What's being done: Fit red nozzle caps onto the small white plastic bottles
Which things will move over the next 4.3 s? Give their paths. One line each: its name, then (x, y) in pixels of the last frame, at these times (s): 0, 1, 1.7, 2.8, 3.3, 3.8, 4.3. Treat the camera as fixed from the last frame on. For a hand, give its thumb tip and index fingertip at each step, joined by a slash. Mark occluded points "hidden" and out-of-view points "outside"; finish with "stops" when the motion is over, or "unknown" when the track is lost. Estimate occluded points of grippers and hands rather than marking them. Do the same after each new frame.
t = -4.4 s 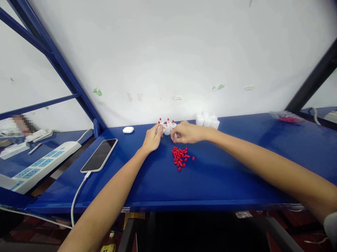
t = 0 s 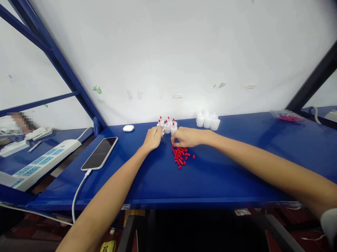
small white plastic bottle: hidden (164, 130) (169, 133) stops
small white plastic bottle: hidden hidden (155, 130) (162, 132) (163, 135) (161, 130) hidden
left hand: (161, 128)/(165, 135) (165, 125)/(165, 134) (155, 124)/(157, 126) (163, 128)/(167, 131) (167, 127)/(167, 137) (161, 124)/(165, 125) (153, 120)/(157, 130)
right hand: (176, 146)/(174, 148) (170, 131)/(165, 130) (172, 136)/(167, 136) (170, 123)/(166, 123) (168, 129)/(165, 130) (171, 136)/(159, 137) (177, 136)/(171, 138)

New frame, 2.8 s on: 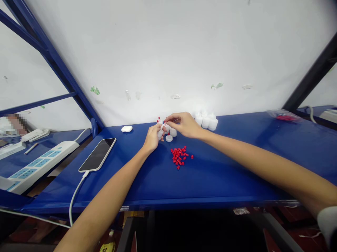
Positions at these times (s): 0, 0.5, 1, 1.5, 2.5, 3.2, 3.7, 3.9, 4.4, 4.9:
left hand: (161, 129)/(165, 132) (165, 127)/(166, 138) (159, 125)/(164, 126) (152, 120)/(156, 130) (162, 129)/(164, 140) (166, 126)/(168, 128) (160, 126)/(160, 122) (158, 123)/(161, 125) (151, 128)/(154, 130) (161, 127)/(164, 131)
right hand: (168, 123)/(164, 124) (166, 129)/(163, 130) (169, 137)/(157, 138) (176, 136)/(170, 138) (170, 148)/(169, 151) (165, 133)/(162, 134) (164, 136)/(158, 137) (169, 128)/(160, 127) (174, 129)/(166, 128) (214, 123)/(215, 113)

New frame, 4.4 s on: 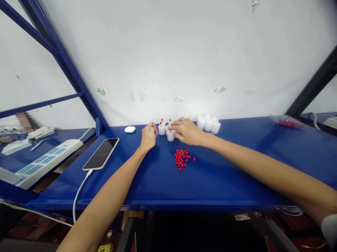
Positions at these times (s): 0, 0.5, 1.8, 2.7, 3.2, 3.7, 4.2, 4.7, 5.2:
small white plastic bottle: (215, 127) (215, 126) (169, 131) hidden hidden hidden hidden hidden hidden
red nozzle cap: hidden hidden hidden (189, 139) (183, 134) (184, 136) (184, 133) (183, 130) (181, 133)
left hand: (154, 129)/(156, 131) (164, 128)/(166, 132) (171, 127)/(173, 125) (169, 136)/(171, 139) (177, 137)/(179, 138) (178, 137)/(180, 140) (176, 133)/(171, 143) (170, 131)/(170, 143) (172, 135)/(174, 140)
right hand: (176, 131)/(168, 129) (216, 126)/(217, 116) (172, 138)/(170, 124) (189, 142)/(187, 141) (183, 136)/(183, 135) (183, 138)/(181, 137) (186, 145)/(174, 140) (188, 141)/(175, 133) (183, 147)/(174, 149)

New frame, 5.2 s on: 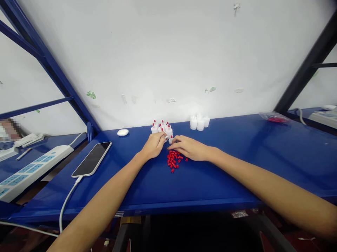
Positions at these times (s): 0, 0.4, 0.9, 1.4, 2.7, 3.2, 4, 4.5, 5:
left hand: (165, 136)/(168, 142) (164, 135)/(165, 142) (169, 136)/(168, 145) (170, 137)/(171, 144) (156, 126)/(159, 133) (161, 130)/(164, 138) (174, 144)/(176, 137) (174, 145)/(176, 139) (166, 134)/(166, 131)
right hand: (176, 148)/(168, 150) (179, 148)/(170, 151) (172, 139)/(169, 137) (172, 139)/(170, 137) (178, 140)/(169, 137) (185, 151)/(180, 153) (176, 146)/(172, 147) (175, 147)/(170, 146) (174, 150)/(167, 147)

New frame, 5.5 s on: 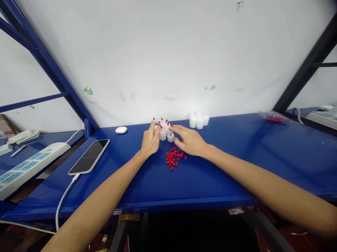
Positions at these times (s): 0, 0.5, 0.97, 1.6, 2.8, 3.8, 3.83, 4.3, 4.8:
small white plastic bottle: (193, 122) (193, 122) (193, 122) (193, 122) (193, 122) (193, 128) (192, 129) (172, 135) (169, 137)
left hand: (160, 127)/(162, 127) (169, 137)/(174, 135) (167, 135)/(173, 133) (170, 134)/(176, 133) (156, 132)/(157, 130) (164, 132)/(167, 133) (165, 132)/(168, 131) (173, 144)/(176, 123) (169, 126)/(175, 131)
right hand: (176, 138)/(168, 128) (179, 142)/(175, 142) (175, 147)/(174, 150) (170, 140)/(167, 143) (180, 139)/(172, 137) (192, 133)/(189, 125) (190, 133)/(187, 125) (172, 141)/(169, 131) (171, 141)/(168, 134)

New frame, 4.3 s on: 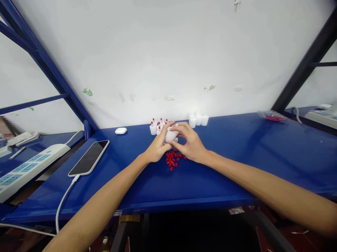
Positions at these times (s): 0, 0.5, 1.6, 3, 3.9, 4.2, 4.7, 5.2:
small white plastic bottle: (171, 135) (169, 138) (161, 133) hidden hidden hidden hidden hidden
white nozzle lid: (174, 139) (174, 139) (175, 140) (166, 136) stops
left hand: (173, 145)/(175, 123) (169, 127)/(175, 131) (160, 126)/(162, 130) (163, 128)/(162, 143) (166, 134)/(167, 135) (168, 136)/(166, 142) (161, 134)/(163, 140) (163, 132)/(164, 139)
right hand: (172, 141)/(169, 132) (171, 142)/(167, 134) (173, 145)/(172, 147) (173, 142)/(163, 135) (177, 140)/(174, 127) (174, 140)/(171, 129) (174, 138)/(170, 132) (180, 131)/(173, 128)

